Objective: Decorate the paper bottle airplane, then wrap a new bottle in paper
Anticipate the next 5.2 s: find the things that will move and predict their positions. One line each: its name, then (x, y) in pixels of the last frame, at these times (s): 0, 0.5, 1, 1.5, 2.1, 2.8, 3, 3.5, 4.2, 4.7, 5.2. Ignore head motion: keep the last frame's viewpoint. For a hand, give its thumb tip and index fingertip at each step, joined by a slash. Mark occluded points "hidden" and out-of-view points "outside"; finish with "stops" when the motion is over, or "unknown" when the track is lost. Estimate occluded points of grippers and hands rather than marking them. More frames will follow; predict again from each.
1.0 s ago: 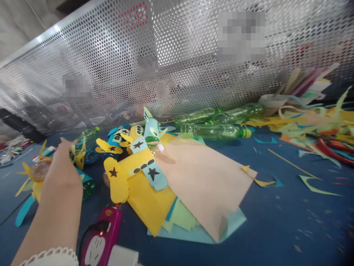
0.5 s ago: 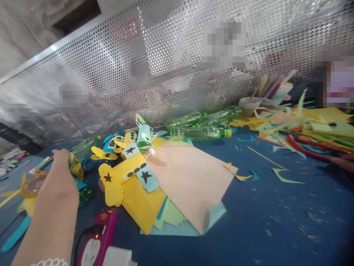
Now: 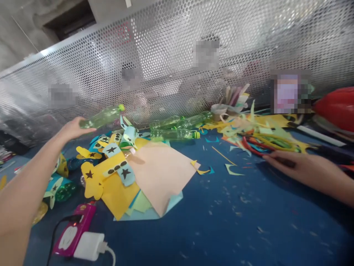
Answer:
green plastic bottle: (121, 133) (180, 115) (183, 120) stops
peach paper sheet: (160, 172) (160, 172) (160, 172) (160, 172) (165, 174) (189, 178) (209, 186) (245, 202) (270, 218) (252, 209) (252, 209)
right hand: (260, 167)/(263, 160) (264, 165)/(279, 176) (273, 193)/(290, 200) (272, 194)/(286, 199) (271, 193)/(283, 199) (272, 227)/(239, 209) (261, 194)/(240, 179) (263, 172)/(247, 161) (266, 170)/(259, 164) (264, 180)/(255, 174) (272, 179)/(251, 171)

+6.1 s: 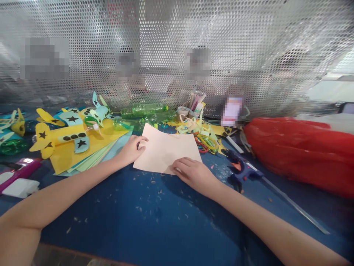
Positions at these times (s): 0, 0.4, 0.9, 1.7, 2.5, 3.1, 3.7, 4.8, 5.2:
left hand: (143, 147)/(149, 142) (142, 149)/(144, 149) (157, 176)/(154, 170) (147, 166)/(146, 169) (145, 160)/(145, 156) (144, 161)/(146, 156) (145, 161)/(147, 155) (145, 162)/(148, 159) (146, 161)/(150, 160)
right hand: (174, 171)/(172, 170) (172, 175)/(170, 170) (174, 172)/(173, 173) (187, 165)/(189, 167) (192, 160)/(194, 160) (189, 161)/(196, 160) stops

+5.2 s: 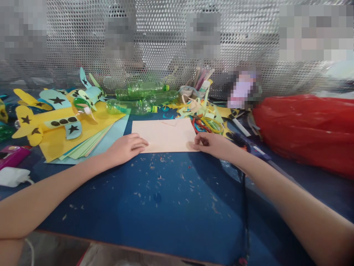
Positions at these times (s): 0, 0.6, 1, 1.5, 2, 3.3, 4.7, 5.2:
left hand: (144, 147)/(148, 146) (143, 149)/(157, 151) (146, 150)/(157, 146) (145, 149)/(157, 146) (146, 150)/(159, 148) (144, 152)/(160, 150) (156, 159)/(161, 151) (155, 160)/(163, 152)
right hand: (190, 145)/(197, 146) (190, 145)/(197, 146) (188, 141)/(197, 143) (189, 141)/(196, 143) (190, 141)/(196, 143) (190, 141)/(196, 143) (177, 154)/(170, 147) (173, 160)/(164, 151)

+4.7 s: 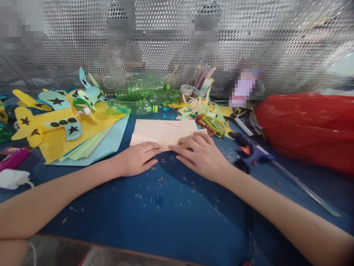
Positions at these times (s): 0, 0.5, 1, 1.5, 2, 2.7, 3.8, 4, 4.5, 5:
left hand: (157, 160)/(162, 152) (156, 160)/(164, 153) (156, 160)/(164, 153) (156, 161)/(163, 153) (156, 161)/(165, 154) (156, 161)/(164, 152) (131, 146)/(129, 151) (129, 145)/(130, 148) (128, 138)/(123, 147) (145, 143)/(146, 128)
right hand: (178, 155)/(171, 147) (174, 161)/(165, 151) (179, 157)/(180, 156) (195, 152)/(205, 160) (205, 149)/(218, 155) (174, 165)/(166, 153) (174, 164)/(166, 154) (175, 164)/(166, 154) (176, 163)/(167, 154) (186, 144)/(184, 131)

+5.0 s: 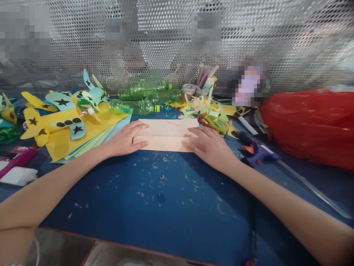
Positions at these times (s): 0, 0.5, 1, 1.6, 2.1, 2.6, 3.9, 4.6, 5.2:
left hand: (147, 142)/(148, 128) (149, 148)/(147, 133) (145, 141)/(142, 138) (164, 151)/(172, 140) (184, 169)/(188, 152) (185, 169)/(189, 151) (185, 171)/(191, 151) (185, 172)/(189, 151) (173, 158)/(180, 152)
right hand: (188, 143)/(186, 130) (187, 147)/(189, 136) (192, 141)/(197, 144) (191, 142)/(197, 144) (192, 141)/(197, 143) (193, 141)/(196, 142) (193, 150)/(191, 136) (205, 145)/(195, 135) (191, 148)/(190, 148)

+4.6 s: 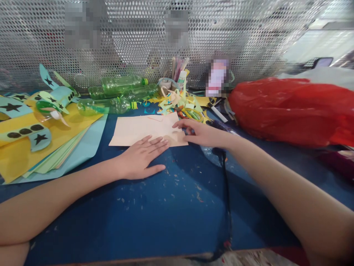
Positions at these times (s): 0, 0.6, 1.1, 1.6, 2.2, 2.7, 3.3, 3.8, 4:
left hand: (165, 168)/(169, 145) (152, 156)/(159, 148) (149, 154)/(156, 148) (150, 152)/(156, 148) (140, 150)/(145, 150) (123, 149)/(128, 150) (109, 146)/(106, 153) (144, 142)/(145, 135) (144, 143)/(145, 135)
right hand: (182, 138)/(173, 129) (169, 143)/(169, 143) (169, 143)/(169, 144) (170, 143)/(160, 145) (171, 146)/(158, 148) (171, 147)/(158, 148) (171, 147)/(158, 148) (170, 150)/(159, 148) (172, 150)/(169, 151)

